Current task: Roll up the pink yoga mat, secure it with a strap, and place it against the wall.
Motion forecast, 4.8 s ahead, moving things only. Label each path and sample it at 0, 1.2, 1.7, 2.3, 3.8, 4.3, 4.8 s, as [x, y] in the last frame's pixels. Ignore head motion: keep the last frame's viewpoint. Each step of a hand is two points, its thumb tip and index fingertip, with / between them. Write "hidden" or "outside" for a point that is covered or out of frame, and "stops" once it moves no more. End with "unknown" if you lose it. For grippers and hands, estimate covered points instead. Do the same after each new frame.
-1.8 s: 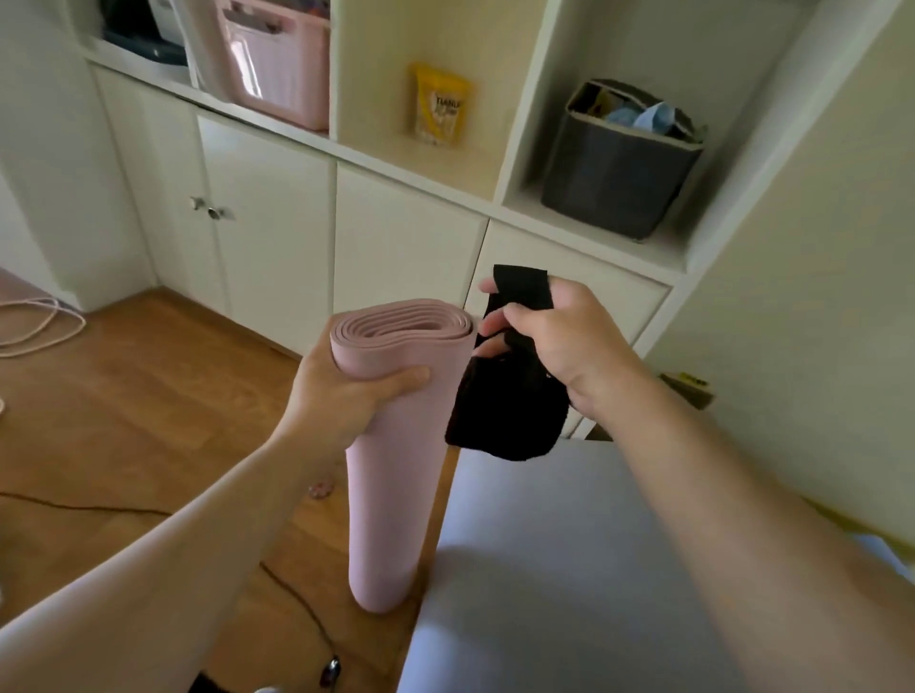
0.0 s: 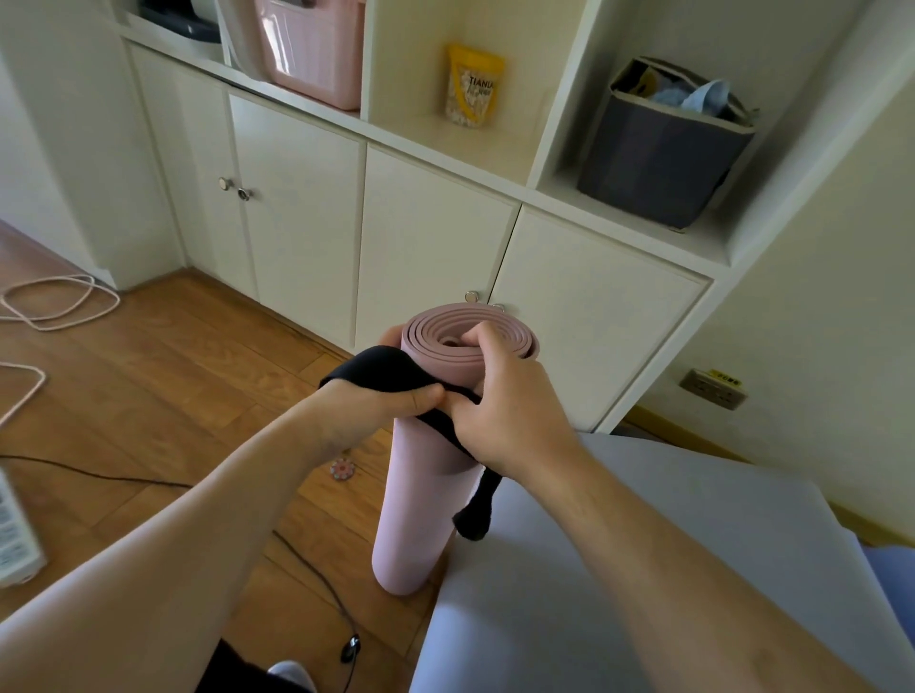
rolled pink yoga mat: [426, 464] [452, 408] [452, 415] [449, 427] hidden hidden [430, 427]
black strap: [407, 376] [450, 430] [443, 449] [438, 467] hidden hidden [430, 473]
left hand: [442, 395]/[444, 361] [391, 361]/[413, 352] [383, 425]/[384, 418] [372, 455]/[379, 448] unknown
right hand: [442, 392]/[458, 346] [485, 452]/[492, 363] [488, 457]/[492, 362] [488, 464]/[491, 363] unknown

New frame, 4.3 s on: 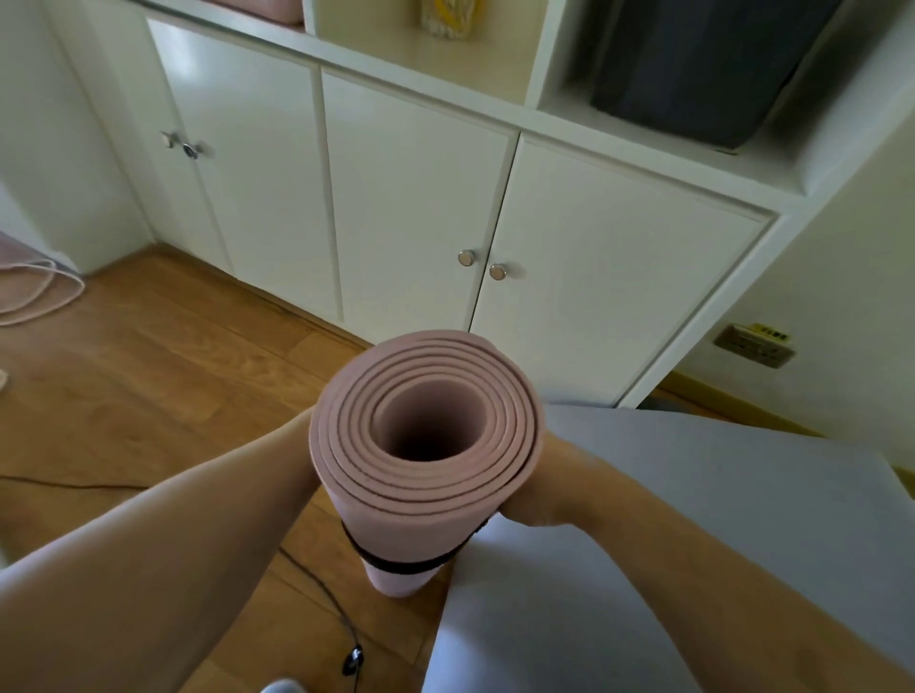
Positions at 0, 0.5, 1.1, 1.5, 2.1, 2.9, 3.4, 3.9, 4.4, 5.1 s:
rolled pink yoga mat: hidden [414, 432] [416, 414] [413, 416] [428, 418] [429, 416] [443, 429] [438, 426] [424, 421] [425, 417]
black strap: hidden [413, 494] [412, 477] [454, 504] [450, 497] [471, 476] [485, 494] [479, 488] [462, 478] [429, 482]

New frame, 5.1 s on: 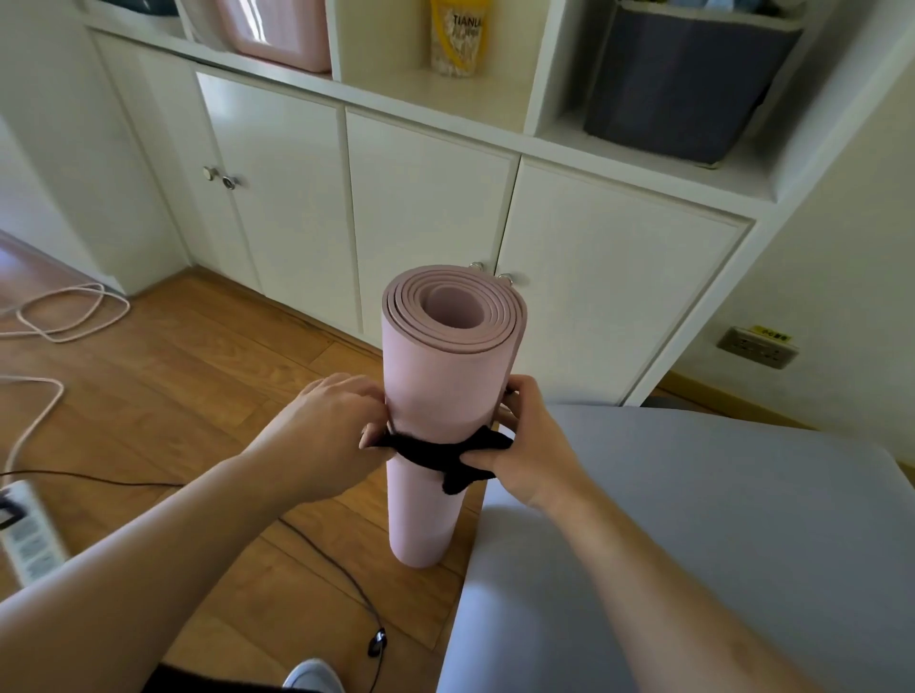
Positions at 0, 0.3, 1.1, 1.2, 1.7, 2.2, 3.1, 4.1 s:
black strap: [445, 457] [443, 463] [438, 462] [439, 462] [435, 467] [418, 473] [447, 508] [436, 493]
left hand: [399, 447]/[392, 443] [371, 446]/[383, 460] [368, 419]/[389, 391] [375, 418]/[389, 404] [353, 411]/[359, 409] [347, 430]/[361, 426] [451, 468]/[400, 370] [438, 463]/[392, 367]
right hand: [467, 461]/[491, 390] [469, 467]/[489, 397] [470, 465]/[488, 398] [470, 466]/[488, 400] [472, 471]/[485, 407] [462, 477]/[478, 366] [469, 466]/[478, 418] [449, 443]/[428, 449]

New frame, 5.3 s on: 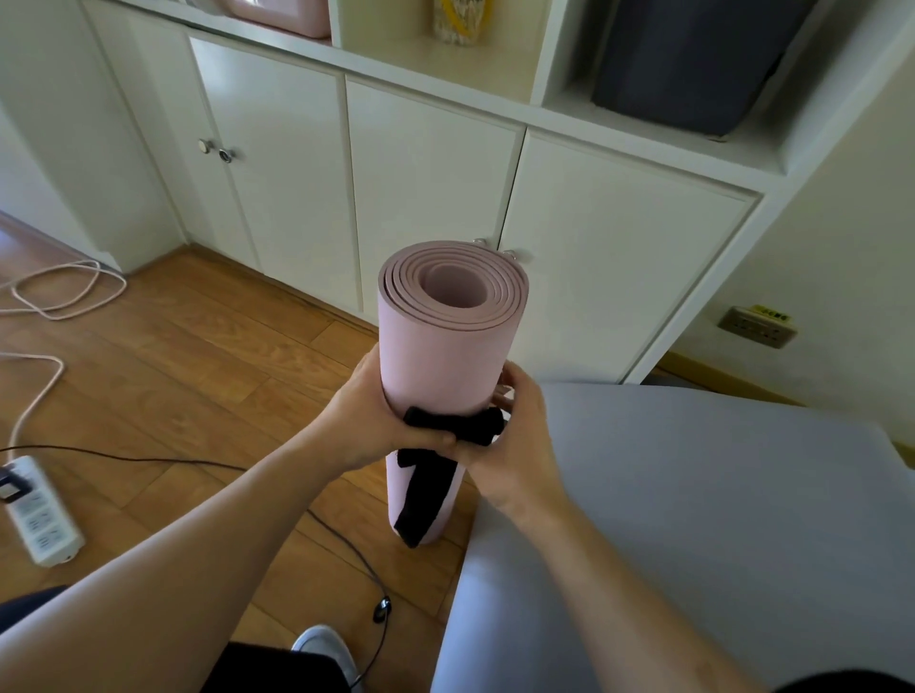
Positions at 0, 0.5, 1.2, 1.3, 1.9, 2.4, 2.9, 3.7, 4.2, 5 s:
black strap: [435, 464] [439, 468] [446, 501] [449, 501] [454, 502] [449, 492] [447, 492] [438, 461] [457, 458] [451, 453]
left hand: [454, 446]/[428, 345] [447, 438]/[416, 344] [450, 442]/[418, 346] [451, 442]/[416, 345] [451, 439]/[416, 344] [452, 440]/[413, 342] [452, 440]/[414, 342] [443, 440]/[410, 343] [446, 404]/[418, 320] [435, 452]/[407, 335]
right hand: [434, 441]/[491, 371] [409, 565]/[411, 555] [484, 544]/[476, 519] [498, 520]/[491, 510] [535, 495]/[534, 463] [563, 490]/[561, 462] [570, 495]/[549, 464] [467, 440]/[475, 419] [504, 434]/[490, 434] [472, 449]/[474, 431]

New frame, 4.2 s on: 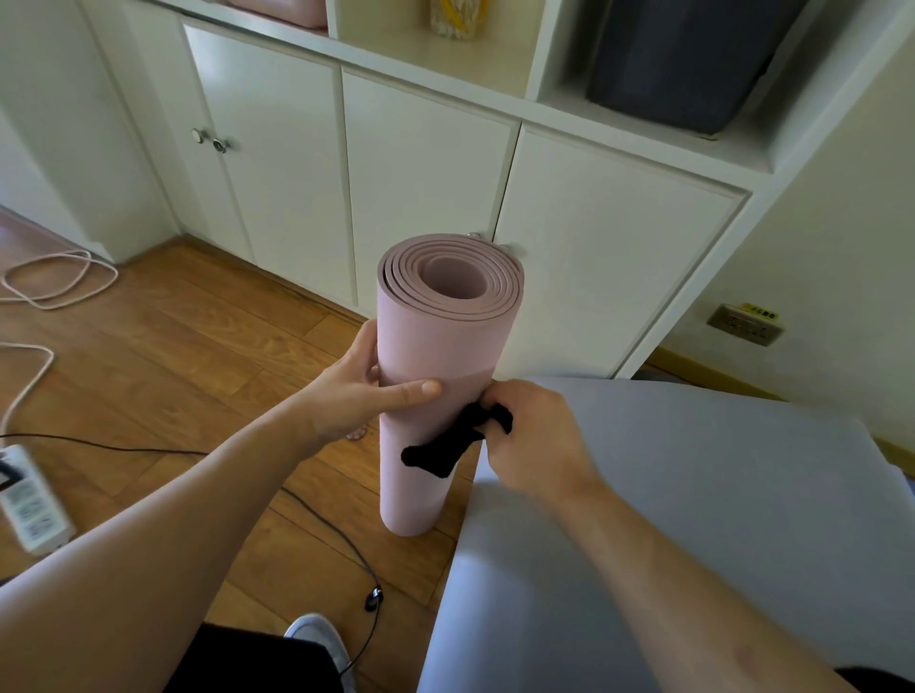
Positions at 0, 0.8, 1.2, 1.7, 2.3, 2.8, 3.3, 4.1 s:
black strap: [449, 446] [443, 440] [446, 450] [437, 452] [428, 492] [431, 463] [429, 467] [426, 474]
left hand: [438, 391]/[412, 310] [427, 439]/[401, 324] [429, 442]/[401, 323] [431, 442]/[400, 325] [427, 440]/[398, 328] [427, 437]/[396, 322] [408, 451]/[406, 329] [422, 442]/[411, 326]
right hand: [496, 423]/[482, 422] [464, 437]/[466, 418] [465, 451]/[447, 426] [444, 457]/[444, 431] [421, 465]/[425, 456] [431, 435]/[430, 426] [415, 429]/[490, 362] [435, 456]/[481, 340]

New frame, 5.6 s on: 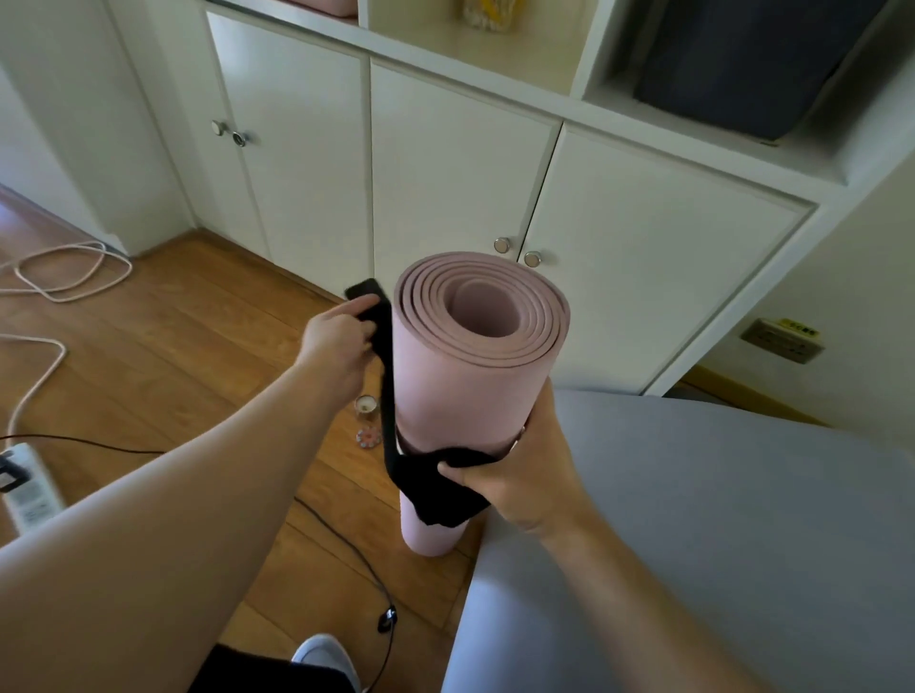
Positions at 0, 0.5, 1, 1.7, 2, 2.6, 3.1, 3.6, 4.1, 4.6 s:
rolled pink yoga mat: [457, 412] [459, 432] [471, 397] [463, 407] [470, 416] [462, 409] [460, 408] [456, 403] [447, 397] [460, 399]
black strap: [427, 483] [445, 503] [452, 478] [454, 466] [449, 477] [428, 488] [460, 530] [491, 513] [483, 492] [482, 478]
right hand: [440, 469]/[501, 369] [460, 502]/[498, 379] [457, 467]/[496, 375] [516, 446]/[517, 422] [471, 492]/[492, 395] [461, 470]/[488, 393] [455, 461]/[482, 390] [468, 473]/[483, 404] [473, 555]/[467, 428] [509, 476]/[514, 433]

